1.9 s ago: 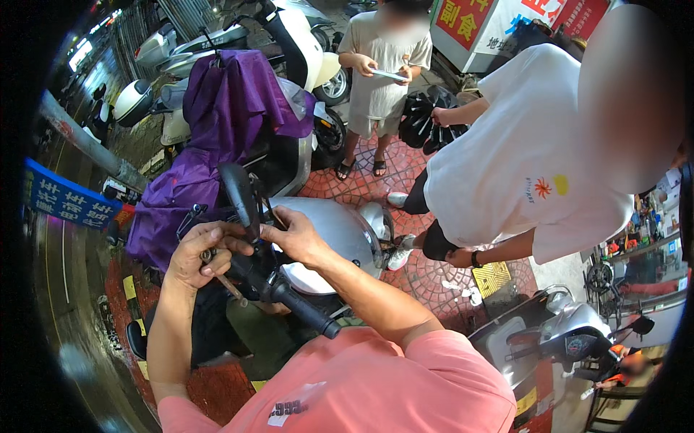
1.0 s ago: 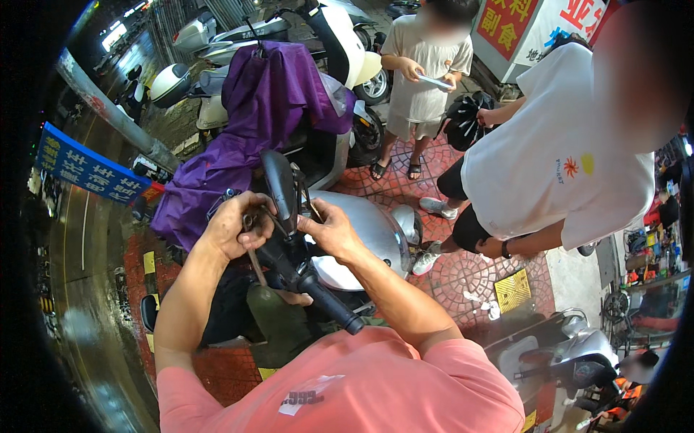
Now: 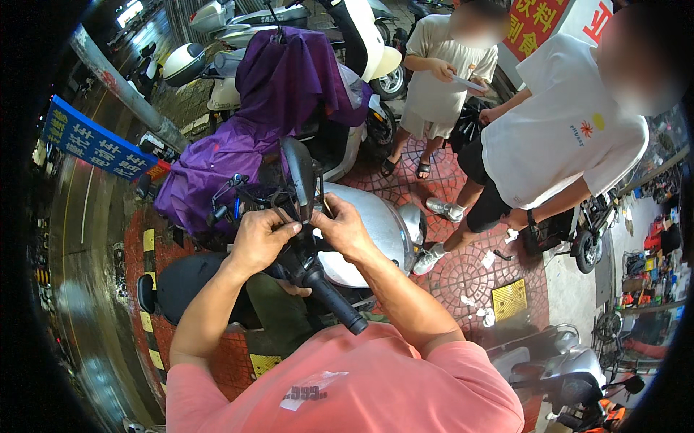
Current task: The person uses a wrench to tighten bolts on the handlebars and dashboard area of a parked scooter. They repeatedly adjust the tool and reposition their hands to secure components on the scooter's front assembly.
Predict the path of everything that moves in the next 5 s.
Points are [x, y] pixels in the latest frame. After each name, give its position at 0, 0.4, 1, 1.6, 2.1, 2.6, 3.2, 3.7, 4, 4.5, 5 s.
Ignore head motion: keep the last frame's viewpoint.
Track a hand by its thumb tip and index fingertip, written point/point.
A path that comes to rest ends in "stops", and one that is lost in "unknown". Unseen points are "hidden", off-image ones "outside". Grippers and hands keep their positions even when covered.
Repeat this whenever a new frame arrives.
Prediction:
black rear-view mirror: [299, 175] [292, 171] [322, 141] [336, 146] [328, 144] [333, 142] [348, 163] [399, 254] [425, 279] [411, 274] [441, 278]
double-ended ring wrench: hidden hidden hidden hidden hidden [246, 238] [242, 264] [256, 296] [272, 306] [287, 309] [290, 308]
double-ended ring wrench: [323, 200] [321, 198] hidden hidden [334, 185] [331, 182] [322, 202] [335, 245] [357, 260] [342, 258] [375, 267]
L-shaped hex key: [280, 212] [269, 206] [290, 190] [297, 200] [302, 192] [284, 174] [256, 191] [286, 232] [292, 236] [291, 225] [303, 231]
left hand: [296, 226]/[292, 227] [297, 226]/[294, 224] [306, 213]/[290, 221] [312, 216]/[300, 228] [313, 213]/[298, 223] [292, 185]/[292, 200] [264, 200]/[271, 213] [291, 253]/[296, 268] [297, 249]/[303, 266] [287, 226]/[290, 246] [298, 237]/[300, 258]
right hand: [304, 211]/[308, 210] [303, 212]/[309, 211] [314, 189]/[313, 193] [325, 197]/[319, 208] [324, 194]/[323, 206] [328, 195]/[330, 203] [324, 217]/[319, 217] [323, 265]/[324, 265] [339, 279]/[334, 275] [319, 282]/[320, 272] [367, 280]/[349, 271]

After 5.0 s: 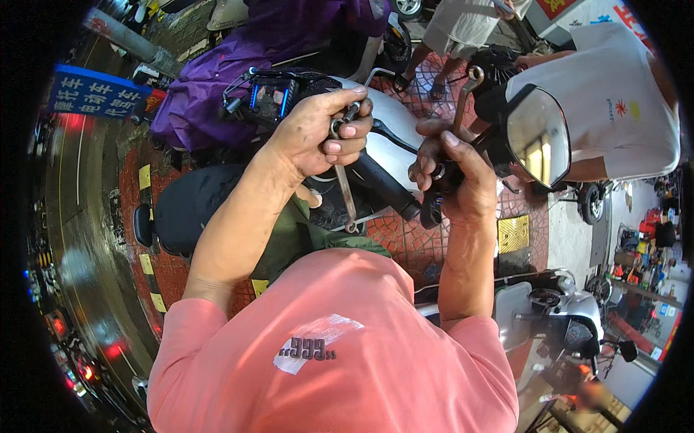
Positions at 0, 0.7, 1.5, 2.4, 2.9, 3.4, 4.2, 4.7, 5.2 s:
black rear-view mirror: [531, 136] [512, 125] [415, 68] [400, 27] [418, 34] [412, 44] [452, 42] [427, 69] [370, 48]
double-ended ring wrench: [343, 179] [343, 182] [347, 176] [379, 165] [376, 160] [374, 153] [338, 180] [327, 182] [301, 174]
double-ended ring wrench: [458, 121] [448, 142] [359, 96] hidden hidden [372, 89] [410, 80] [379, 114] [331, 88]
L-shaped hex key: [369, 80] [373, 85] [335, 67] [339, 60] [339, 63] [340, 66] [322, 76] [295, 93] [261, 100]
left hand: [359, 89]/[363, 111] [360, 96]/[366, 119] [331, 87]/[341, 105] [348, 61]/[372, 73] [349, 62]/[381, 77] [336, 70]/[361, 76] [323, 90]/[339, 107] [287, 104]/[299, 128] [257, 114]/[267, 128]
right hand: [451, 135]/[423, 128] [423, 141]/[413, 135] [349, 114]/[347, 111] [378, 95]/[383, 86] [392, 99]/[390, 95] [372, 127]/[364, 108] [391, 96]/[394, 96] [376, 101]/[377, 97] [339, 110]/[329, 91]

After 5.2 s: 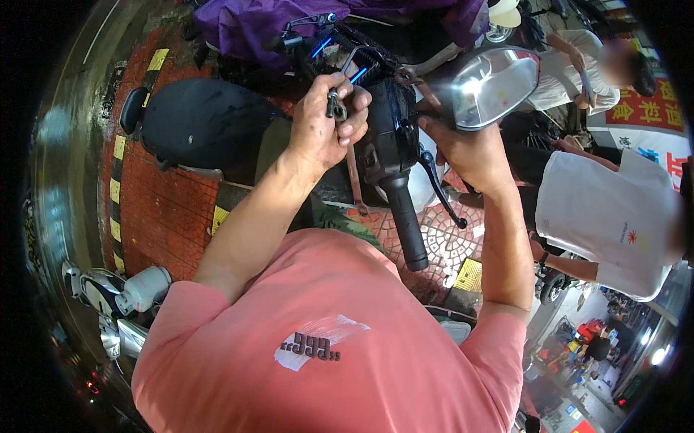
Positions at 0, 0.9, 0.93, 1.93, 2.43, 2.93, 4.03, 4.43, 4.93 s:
black rear-view mirror: [491, 89] [474, 90] [475, 91] [483, 90] [480, 85] [476, 84] [477, 94] [484, 104] [478, 102]
double-ended ring wrench: [429, 97] [420, 108] [421, 108] [424, 105] [422, 104] [418, 104] [418, 111] [427, 117] [422, 117]
right hand: [425, 124]/[425, 98] [413, 126]/[419, 106] [412, 124]/[419, 106] [412, 118]/[422, 117] [408, 118]/[414, 109] [406, 120]/[414, 108] [408, 128]/[415, 108] [412, 133]/[417, 116] [411, 134]/[414, 117]

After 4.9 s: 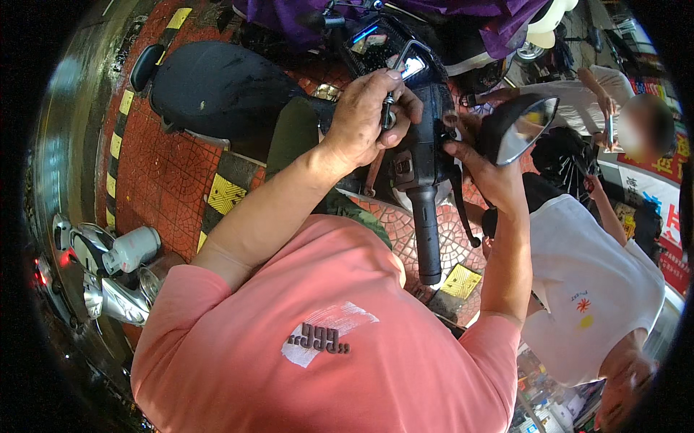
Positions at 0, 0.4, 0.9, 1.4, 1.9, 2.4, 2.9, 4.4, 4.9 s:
black rear-view mirror: [519, 129] [523, 137] [518, 133] [518, 132] [520, 134] [518, 129] [516, 122] [491, 104] [530, 126]
L-shaped hex key: [401, 57] [398, 58] [399, 56] [396, 56] [386, 45] [386, 44] [382, 59] [390, 64] [392, 97]
left hand: [394, 73]/[397, 100] [387, 71]/[392, 97] [399, 75]/[409, 100] [401, 75]/[414, 97] [399, 78]/[415, 87] [386, 57]/[395, 101] [396, 67]/[422, 63] [416, 61]/[408, 99] [416, 111]/[426, 143]
right hand: [448, 145]/[453, 128] [450, 145]/[453, 131] [448, 145]/[454, 131] [449, 142]/[454, 126] [451, 145]/[456, 130] [454, 139]/[460, 124] [451, 141]/[460, 122] [457, 143]/[473, 146] [476, 148]/[482, 143]

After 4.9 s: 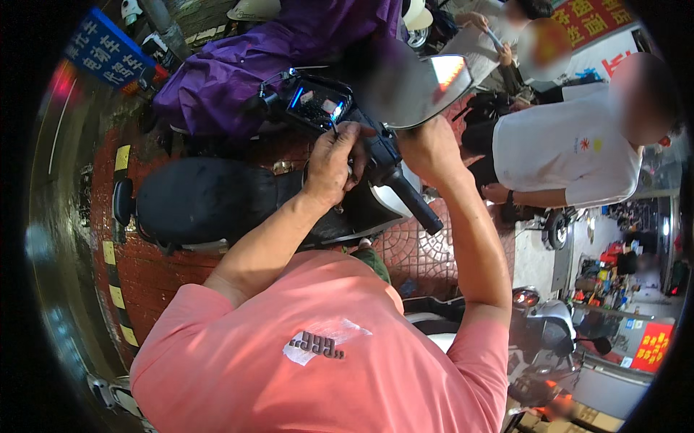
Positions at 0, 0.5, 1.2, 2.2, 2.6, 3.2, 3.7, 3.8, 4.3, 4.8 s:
black rear-view mirror: [423, 90] [320, 92] [334, 90] [309, 137] [310, 137] [309, 141] [307, 148] [307, 148] [288, 142] [293, 117]
double-ended ring wrench: hidden hidden hidden [398, 111] [398, 112] [409, 115] [417, 168] [416, 166] [419, 148] hidden
L-shaped hex key: [333, 124] hidden hidden [350, 138] [353, 138] [352, 141] [349, 143] [350, 143] [326, 135] hidden
left hand: [351, 124]/[369, 140] [335, 141]/[344, 155] [342, 145]/[352, 158] [368, 147]/[382, 163] [369, 147]/[383, 163] [369, 148]/[382, 163] [368, 150]/[383, 164] [369, 151]/[384, 164] [345, 141]/[363, 154] [339, 122]/[350, 135]
right hand: [400, 125]/[403, 120] [331, 120]/[334, 109] [337, 123]/[342, 114] [396, 105]/[400, 104] [393, 103]/[400, 103] [401, 109]/[413, 113] [410, 153]/[406, 139] [405, 152]/[402, 143] [421, 138]/[411, 137] [387, 138]/[393, 132]

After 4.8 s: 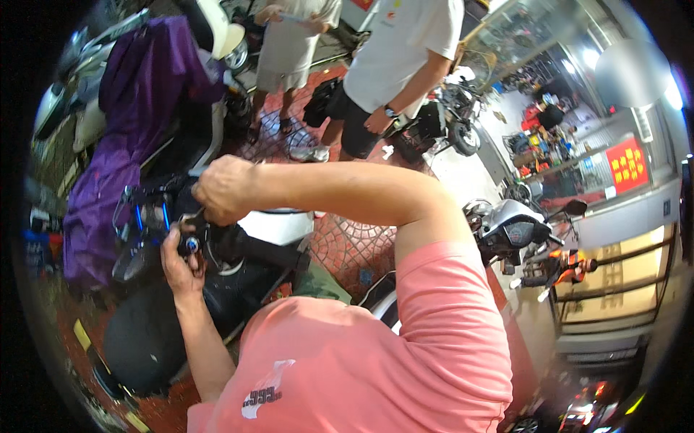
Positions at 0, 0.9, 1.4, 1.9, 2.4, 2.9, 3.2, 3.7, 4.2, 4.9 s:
black rear-view mirror: [136, 260] [137, 265] [142, 263] [141, 268] [142, 266] [140, 267] [141, 267] [138, 270] stops
double-ended ring wrench: hidden hidden [213, 206] [211, 206] [222, 196] [220, 196] [222, 162] [203, 161] [192, 170] [239, 186]
right hand: [213, 216]/[216, 203] [212, 213]/[217, 197] [214, 211]/[226, 198] [212, 207]/[230, 198] [213, 207]/[226, 195] [211, 206]/[221, 193] [216, 172]/[220, 165] [208, 207]/[221, 177] [215, 211]/[205, 183] [225, 205]/[247, 195]

